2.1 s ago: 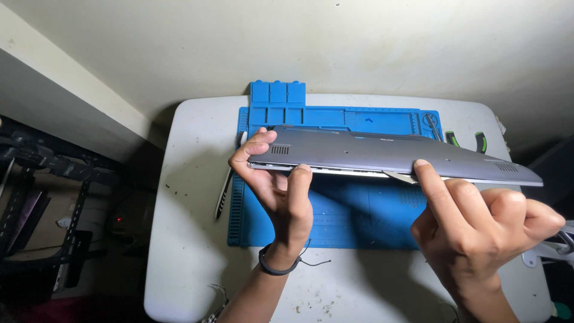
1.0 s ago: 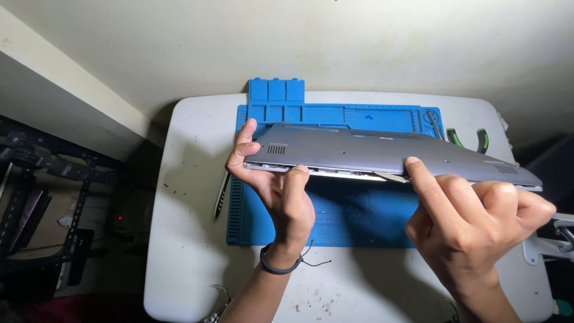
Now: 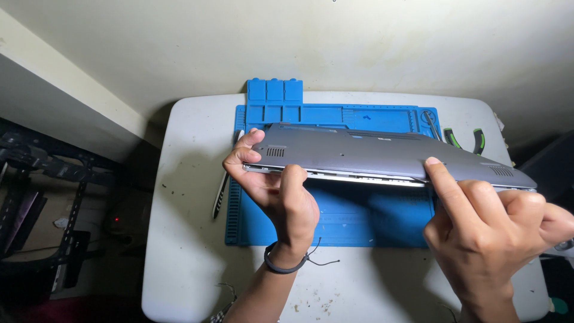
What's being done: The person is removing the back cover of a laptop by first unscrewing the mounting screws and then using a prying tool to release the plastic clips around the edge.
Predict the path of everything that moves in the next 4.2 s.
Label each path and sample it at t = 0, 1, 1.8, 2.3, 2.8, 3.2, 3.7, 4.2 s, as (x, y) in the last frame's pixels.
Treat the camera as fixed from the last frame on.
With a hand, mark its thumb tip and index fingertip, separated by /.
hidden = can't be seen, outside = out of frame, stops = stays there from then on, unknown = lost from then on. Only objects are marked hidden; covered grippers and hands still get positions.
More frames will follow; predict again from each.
gray laptop back cover: (377, 154) (380, 152) (393, 144) (391, 144) (389, 144) (386, 144) (375, 145) (352, 161)
silver laptop body: (377, 180) (389, 178) (410, 172) (408, 171) (406, 170) (403, 171) (371, 166) (348, 196)
metal prying tool: (423, 182) (445, 183) (462, 178) (496, 181) (493, 180) (445, 178) (405, 168) (359, 167)
left hand: (289, 179)/(259, 165) (368, 177)/(359, 155) (397, 158)/(365, 172) (400, 160)/(357, 172) (397, 160)/(360, 163) (396, 156)/(356, 165) (346, 126)/(306, 116) (262, 171)/(275, 176)
right hand: (483, 206)/(432, 162) (483, 199)/(451, 165) (498, 199)/(480, 192) (521, 197)/(516, 197) (518, 195)/(513, 199) (487, 202)/(461, 192) (454, 173)/(419, 174) (386, 162)/(374, 171)

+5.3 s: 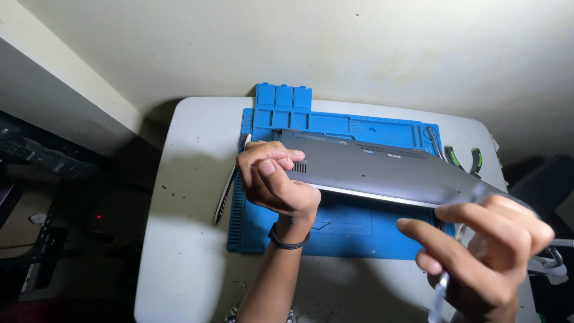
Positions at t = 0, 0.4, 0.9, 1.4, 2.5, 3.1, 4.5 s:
gray laptop back cover: (386, 172) (388, 172) (392, 172) (391, 170) (393, 162) (396, 160) (391, 153)
silver laptop body: (386, 198) (388, 196) (392, 196) (390, 195) (391, 183) (380, 179) (354, 164)
metal prying tool: (453, 265) (429, 223) (414, 215) (434, 216) (443, 200) (382, 177) (363, 164)
left hand: (263, 162)/(283, 159) (262, 160)/(282, 155) (266, 159)/(288, 156) (317, 179)/(272, 151) (351, 181)/(272, 141) (353, 180)/(274, 138) (311, 160)/(288, 138)
right hand: (427, 264)/(400, 216) (504, 284)/(455, 248) (473, 256)/(435, 234) (454, 231)/(423, 221) (459, 215)/(429, 200) (457, 199)/(398, 174) (422, 155)/(377, 159)

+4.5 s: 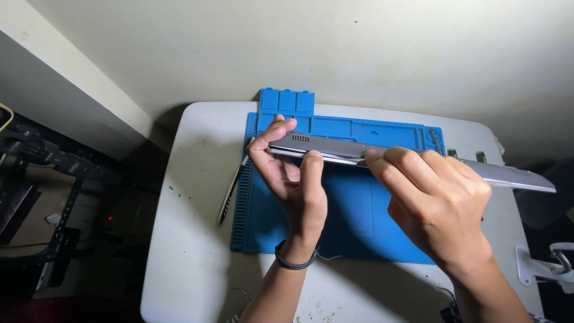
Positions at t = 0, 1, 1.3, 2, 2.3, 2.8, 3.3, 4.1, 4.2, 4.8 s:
gray laptop back cover: (386, 151) (368, 151) (349, 144) (412, 159) (411, 156) (368, 152) (374, 150) (376, 141) stops
silver laptop body: (350, 161) (339, 163) (336, 158) (330, 163) (334, 168) (359, 168) (369, 172) (375, 153) (375, 152) (373, 159)
metal prying tool: (359, 161) (343, 161) (336, 152) (329, 158) (332, 154) (370, 162) (378, 170) (383, 163) stops
left hand: (309, 158)/(286, 136) (309, 156)/(290, 134) (309, 153)/(289, 122) (293, 151)/(274, 119) (293, 157)/(276, 118) (296, 156)/(288, 121) (297, 160)/(291, 128) (351, 163)/(357, 142) (342, 160)/(357, 142) (336, 169)/(350, 155)
right hand: (415, 152)/(373, 156) (381, 148)/(362, 164) (398, 149)/(352, 154) (391, 165)/(348, 160) (393, 165)/(348, 156) (390, 146)/(386, 156) (402, 137)/(392, 150) (385, 128)/(399, 143) (388, 126)/(399, 143) (394, 123)/(397, 146)

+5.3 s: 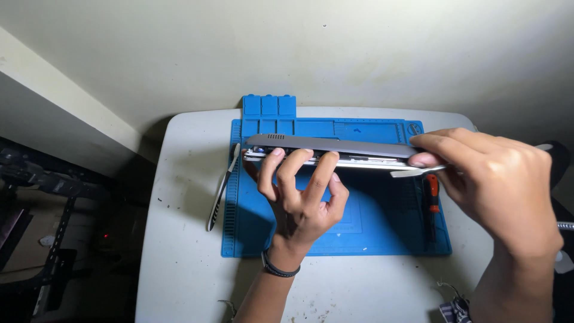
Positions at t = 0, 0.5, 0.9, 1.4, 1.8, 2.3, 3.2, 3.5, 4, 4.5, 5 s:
gray laptop back cover: (372, 148) (370, 148) (372, 164) (370, 168) (370, 166) (374, 174) (350, 187) (339, 190) (336, 192) stops
silver laptop body: (368, 164) (374, 180) (372, 195) (372, 201) (374, 197) (375, 201) (352, 245) (341, 250) stops
metal prying tool: (435, 169) (442, 180) (432, 223) (499, 215) (547, 180) (513, 174) (463, 179) (439, 185) (416, 178) (413, 179) (431, 159)
left hand: (324, 171)/(334, 157) (323, 180)/(333, 172) (318, 183)/(331, 185) (311, 187)/(328, 192) (323, 183)/(328, 185) (314, 219)/(276, 203) (268, 184)/(257, 153) (267, 184)/(257, 158) (274, 192)/(261, 162) (276, 195)/(267, 166) (265, 196)/(257, 172)
right hand: (418, 148)/(420, 144) (439, 138)/(429, 147) (415, 177)/(418, 168) (479, 172)/(468, 166) (531, 158)/(471, 158) (476, 167)/(443, 157) (434, 192)/(433, 154) (413, 195)/(420, 163) (413, 187)/(416, 172) (417, 194)/(416, 177) (430, 189)/(431, 172)

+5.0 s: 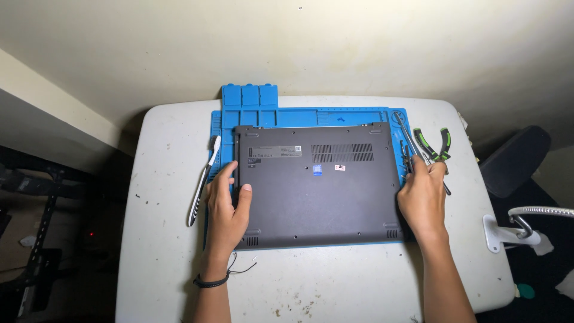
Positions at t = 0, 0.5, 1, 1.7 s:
gray laptop back cover: (318, 185) (316, 183) (315, 183) (319, 173)
left hand: (245, 188)/(237, 163) (250, 187)/(245, 166) (249, 188)/(246, 167) (233, 175)/(232, 157)
right hand: (414, 176)/(415, 160) (391, 171)/(398, 170) (379, 172)/(401, 160) (394, 163)/(407, 160)

